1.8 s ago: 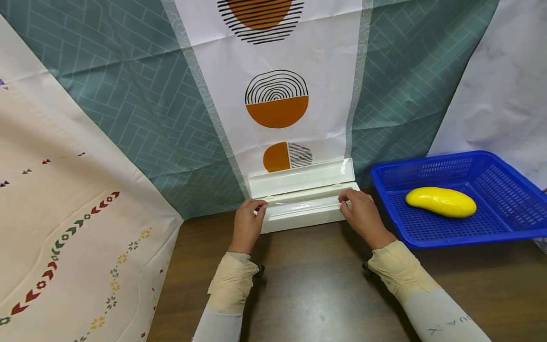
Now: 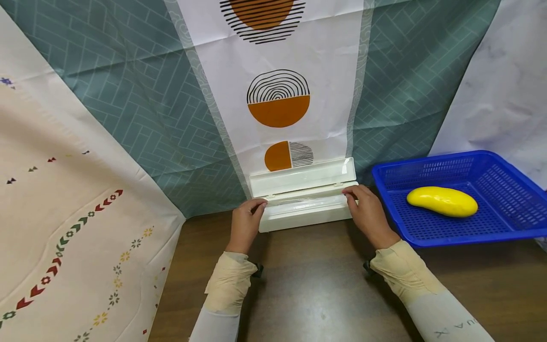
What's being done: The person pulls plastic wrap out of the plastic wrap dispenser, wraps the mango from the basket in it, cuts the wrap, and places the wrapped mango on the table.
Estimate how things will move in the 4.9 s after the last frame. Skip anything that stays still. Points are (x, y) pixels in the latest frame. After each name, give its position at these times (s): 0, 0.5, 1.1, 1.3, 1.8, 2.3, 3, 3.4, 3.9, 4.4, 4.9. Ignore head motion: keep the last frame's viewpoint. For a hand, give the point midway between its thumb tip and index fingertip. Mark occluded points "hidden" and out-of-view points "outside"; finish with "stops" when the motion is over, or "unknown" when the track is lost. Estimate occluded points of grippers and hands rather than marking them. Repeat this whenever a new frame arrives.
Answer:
left hand: (264, 203) (263, 203) (262, 201) (262, 201) (261, 200) (259, 198) (257, 197) (256, 196) (255, 195) stops
right hand: (343, 194) (343, 192) (344, 190) (344, 189) (346, 188) (347, 187) (349, 184) (350, 183) (352, 181) stops

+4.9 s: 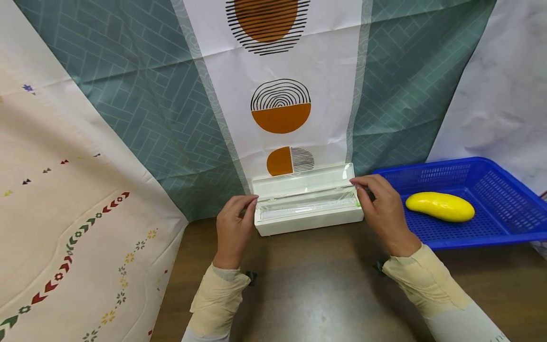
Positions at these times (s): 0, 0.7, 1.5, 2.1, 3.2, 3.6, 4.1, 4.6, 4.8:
clear plastic wrap sheet: (305, 198) (307, 198) (308, 204) (312, 212) (317, 234) (318, 242) (319, 250) (320, 254) (319, 256)
left hand: (254, 199) (254, 202) (255, 212) (258, 226) (265, 261) (268, 271) (273, 284) (274, 294) (273, 296)
right hand: (354, 183) (357, 185) (362, 194) (368, 214) (374, 250) (375, 263) (372, 279) (367, 282) (369, 286)

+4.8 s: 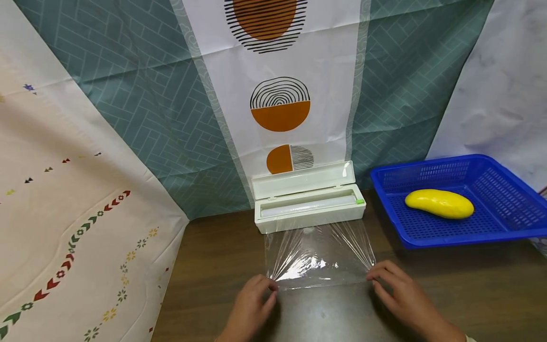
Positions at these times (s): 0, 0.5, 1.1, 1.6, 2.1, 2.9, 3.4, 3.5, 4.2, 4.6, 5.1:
left hand: (273, 293) (273, 300) (272, 302) (274, 300) (277, 300) (275, 307) (276, 306) (276, 303) (278, 285) (281, 276) (279, 259)
right hand: (368, 283) (367, 286) (364, 289) (362, 290) (361, 290) (366, 299) (369, 299) (368, 295) (378, 260) (394, 242) (414, 224)

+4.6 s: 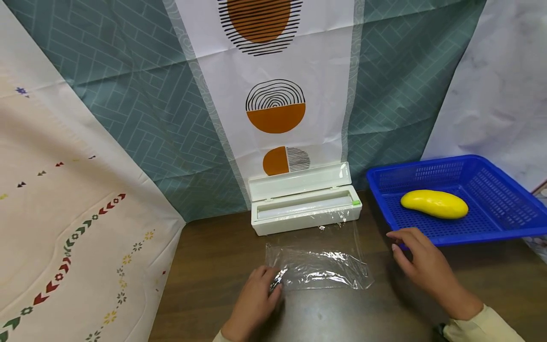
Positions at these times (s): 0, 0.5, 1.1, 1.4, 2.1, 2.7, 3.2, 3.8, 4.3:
left hand: (277, 278) (276, 261) (280, 246) (280, 246) (283, 247) (284, 249) (285, 252) (286, 253) (289, 250)
right hand: (390, 243) (409, 225) (426, 211) (429, 208) (435, 204) (438, 205) stops

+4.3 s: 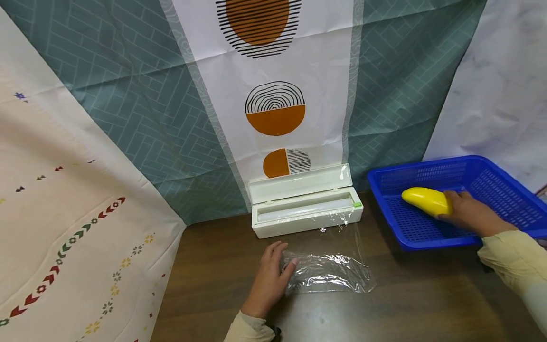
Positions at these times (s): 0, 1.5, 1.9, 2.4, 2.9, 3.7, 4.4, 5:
yellow mango: (432, 202) (407, 201) (401, 202) (392, 204) (382, 207) (359, 226) (340, 244) (331, 250)
left hand: (290, 253) (296, 256) (296, 256) (296, 256) (298, 256) (298, 253) (305, 255) (305, 254)
right hand: (442, 207) (415, 205) (409, 206) (401, 206) (390, 211) (367, 228) (348, 247) (339, 253)

